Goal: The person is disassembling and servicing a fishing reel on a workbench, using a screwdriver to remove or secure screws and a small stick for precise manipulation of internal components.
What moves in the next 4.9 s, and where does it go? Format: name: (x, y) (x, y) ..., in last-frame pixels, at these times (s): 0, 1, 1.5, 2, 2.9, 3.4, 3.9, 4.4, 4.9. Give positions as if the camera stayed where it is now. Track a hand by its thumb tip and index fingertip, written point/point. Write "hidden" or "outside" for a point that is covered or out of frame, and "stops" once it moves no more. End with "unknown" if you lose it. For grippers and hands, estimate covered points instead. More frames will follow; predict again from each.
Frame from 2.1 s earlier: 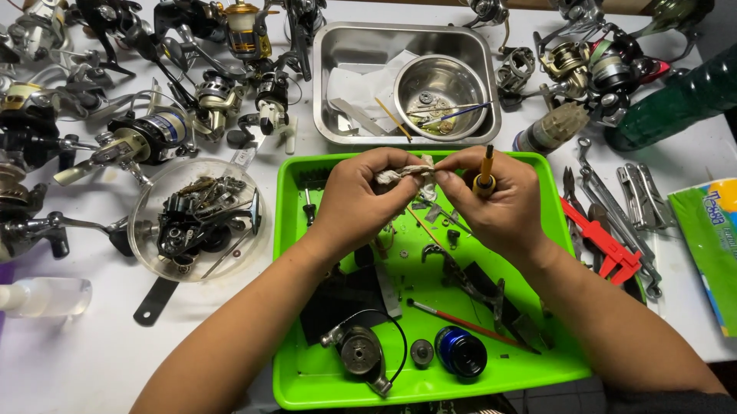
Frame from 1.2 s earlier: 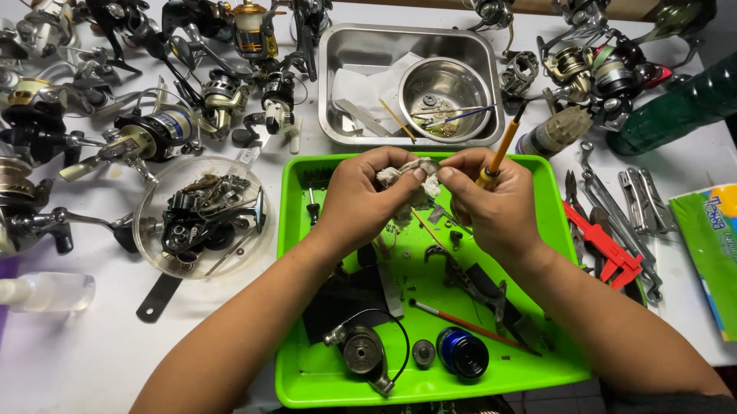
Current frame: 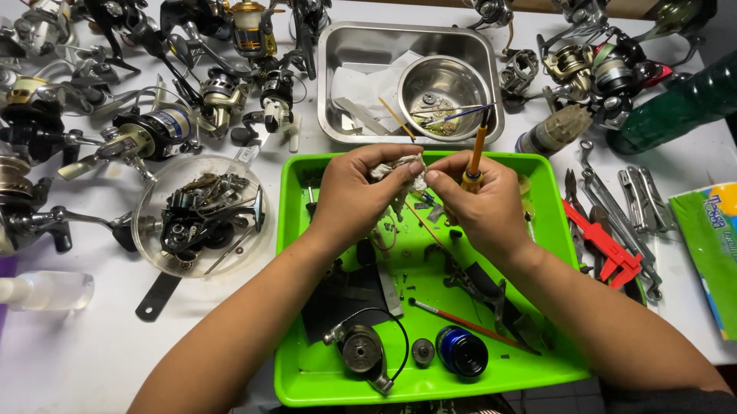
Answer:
crumpled stained white rag: (403, 175) (368, 66) (370, 73) stops
yellow-handled screwdriver: (472, 178) (513, 149) (508, 154) (533, 141) (640, 239) (632, 236) (637, 240) stops
flat metal ring washer: (443, 149) (457, 142) (455, 143) (425, 154) (371, 173) (372, 177) (372, 190) (399, 178) (404, 190)
left hand: (420, 168)/(419, 146) (371, 58)/(380, 42) (413, 32)/(421, 16) (428, 157)/(432, 141) (376, 183)/(374, 158) (366, 179)/(374, 161) (364, 185)/(370, 157) (350, 175)/(369, 148) (371, 192)/(386, 174)
right hand: (427, 178)/(431, 172) (473, 144)/(477, 145) (471, 147)/(472, 149) (502, 141)/(498, 113) (638, 244)/(648, 226) (651, 217)/(655, 219) (410, 208)/(406, 183) (406, 185)/(406, 188) (410, 197)/(403, 186)

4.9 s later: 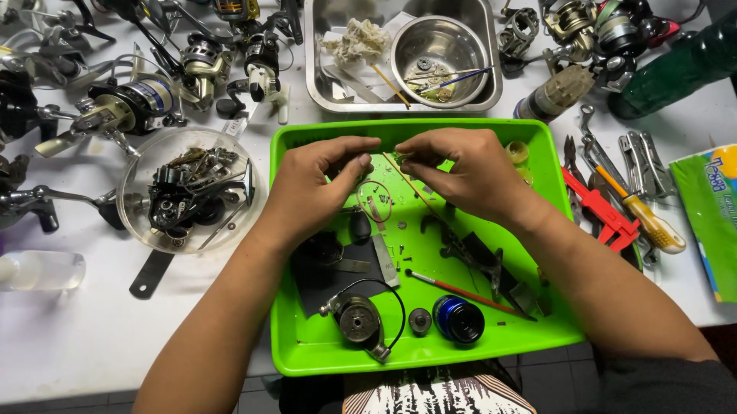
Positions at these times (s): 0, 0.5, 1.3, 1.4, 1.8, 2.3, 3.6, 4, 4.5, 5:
left hand: (365, 158)/(380, 139) (371, 158)/(361, 170) (325, 79)/(361, 46) (342, 41)/outside (380, 41)/(408, 25) (351, 6)/(360, 13) (354, 19)/(355, 13) (327, 8)/(334, 22) (314, 9)/(336, 10) (321, 5)/outside
right hand: (406, 163)/(399, 152) (404, 161)/(404, 159) (404, 183)/(406, 175) (405, 184)/(407, 178) (407, 181)/(410, 178) (410, 181)/(412, 178) (413, 181)/(414, 175) (413, 180)/(415, 175) (414, 180)/(416, 175) (417, 166)/(411, 151)

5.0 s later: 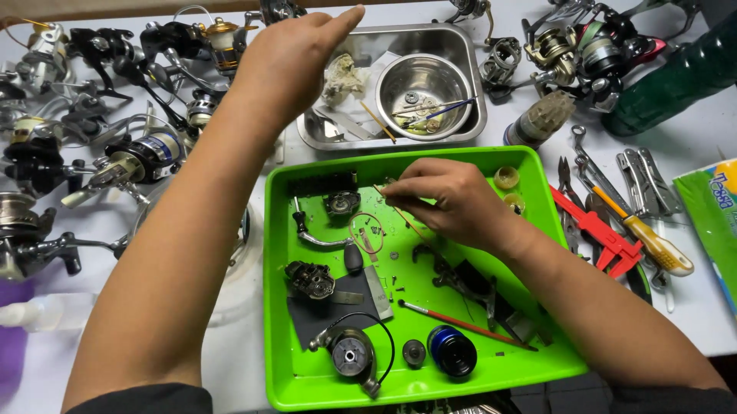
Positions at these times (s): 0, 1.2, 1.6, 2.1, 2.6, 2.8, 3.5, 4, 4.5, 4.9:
flat metal ring washer: hidden (367, 182) (372, 181) (367, 185) (370, 190) (376, 184) (395, 190) (393, 232) (394, 246) (403, 243)
left hand: (297, 60)/(357, 9) (351, 190)/(358, 176) (361, 194)/(364, 177) (355, 192)/(363, 173) (356, 196)/(366, 180) (356, 186)/(359, 156) (333, 169)/(335, 143) (333, 171)/(336, 148) stops
right hand: (390, 205)/(382, 191) (392, 187)/(382, 180) (387, 190)/(381, 190) (382, 190)/(377, 188) (385, 194)/(383, 196) (389, 190)/(386, 192) (420, 186)/(407, 188) (409, 231)/(406, 226) (408, 244)/(410, 241) (414, 234)/(412, 233)

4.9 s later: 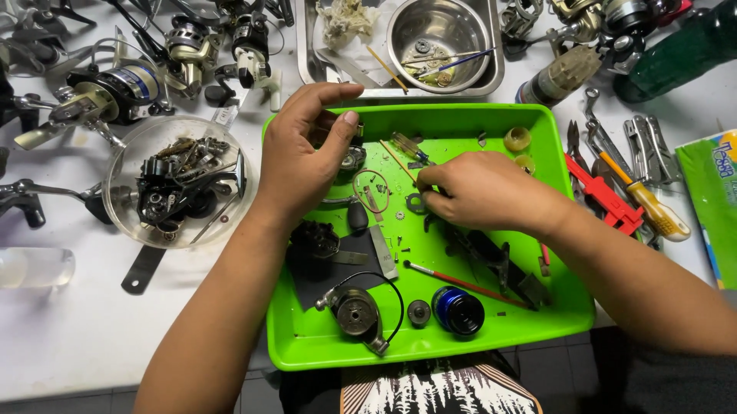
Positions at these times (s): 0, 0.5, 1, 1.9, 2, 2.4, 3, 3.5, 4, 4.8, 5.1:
black reel body with brass shaft: (314, 241) (314, 241) (314, 241) (310, 242) (310, 239) (370, 177) (389, 139) (392, 159) (391, 159) (392, 164) (393, 164)
left hand: (348, 113)/(358, 90) (330, 104)/(333, 80) (307, 100)/(305, 65) (268, 92)/(257, 58) (268, 94)/(260, 59) (270, 98)/(264, 57) (399, 167)/(399, 107) (400, 185)/(404, 136) (398, 183)/(403, 133) (395, 186)/(409, 142) (399, 186)/(412, 140)
right hand: (428, 193)/(423, 192) (421, 169)/(399, 143) (390, 156)/(372, 144) (310, 270)/(305, 202) (321, 261)/(311, 207) (374, 198)/(364, 147) (404, 167)/(390, 89) (434, 145)/(424, 113) (415, 155)/(409, 137) (410, 156)/(406, 152) (410, 156)/(407, 151)

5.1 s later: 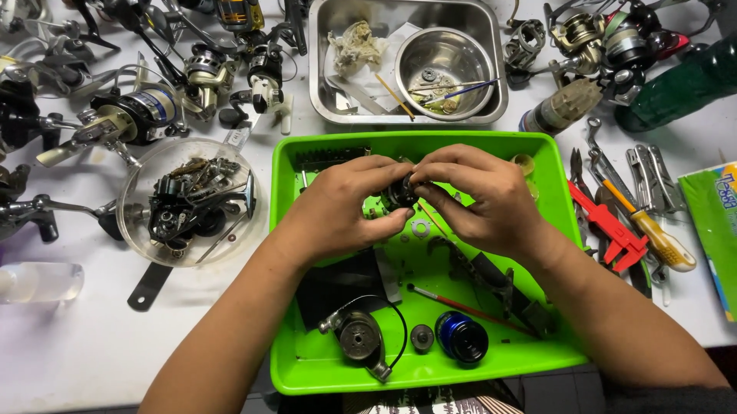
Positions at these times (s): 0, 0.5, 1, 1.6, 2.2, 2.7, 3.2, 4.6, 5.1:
black reel body with brass shaft: (400, 191) (396, 186) (385, 182) (369, 146) (359, 142) (367, 152) (390, 176) (395, 184) (396, 185)
thin wooden skewer stick: (434, 222) (434, 222) (434, 222) (434, 222) (409, 197) (427, 190) (514, 148) (483, 212) (489, 210)
left hand: (405, 212)/(418, 167) (406, 208)/(413, 167) (398, 198)/(399, 162) (379, 164)/(376, 130) (373, 163)/(370, 124) (383, 177)/(372, 133) (405, 198)/(400, 169) (393, 183)/(401, 176) (395, 184)/(402, 176)
right hand: (416, 183)/(413, 179) (423, 173)/(418, 158) (436, 158)/(432, 137) (502, 233)/(492, 185) (439, 217)/(423, 196) (454, 210)/(444, 195) (451, 171)/(463, 160) (425, 201)/(442, 198) (430, 198)/(447, 195)

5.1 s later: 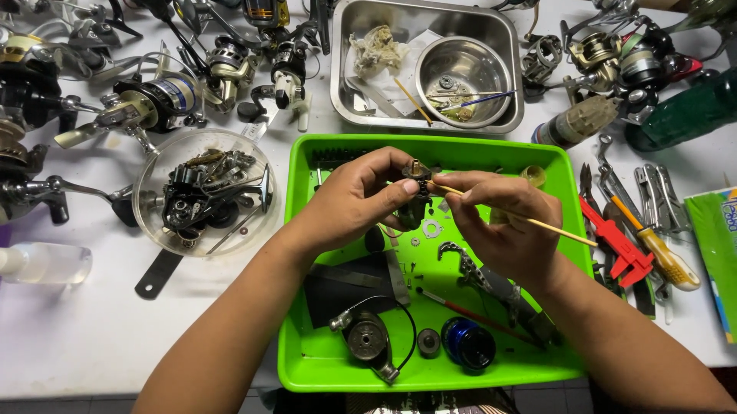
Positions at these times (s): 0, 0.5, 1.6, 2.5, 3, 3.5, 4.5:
thin wooden skewer stick: (515, 216) (506, 224) (483, 254) (519, 215) (520, 180) (496, 190) (495, 192)
left hand: (415, 187)/(420, 180) (413, 190)/(421, 178) (414, 188)/(421, 175) (419, 188)/(427, 171) (423, 202)/(425, 160) (420, 199)/(425, 155) (419, 202)/(429, 160)
right hand: (450, 202)/(467, 200) (437, 202)/(458, 213) (440, 218)/(440, 229) (453, 196)/(473, 199) (459, 183)/(458, 171) (439, 184)/(435, 180) (440, 188)/(440, 191)

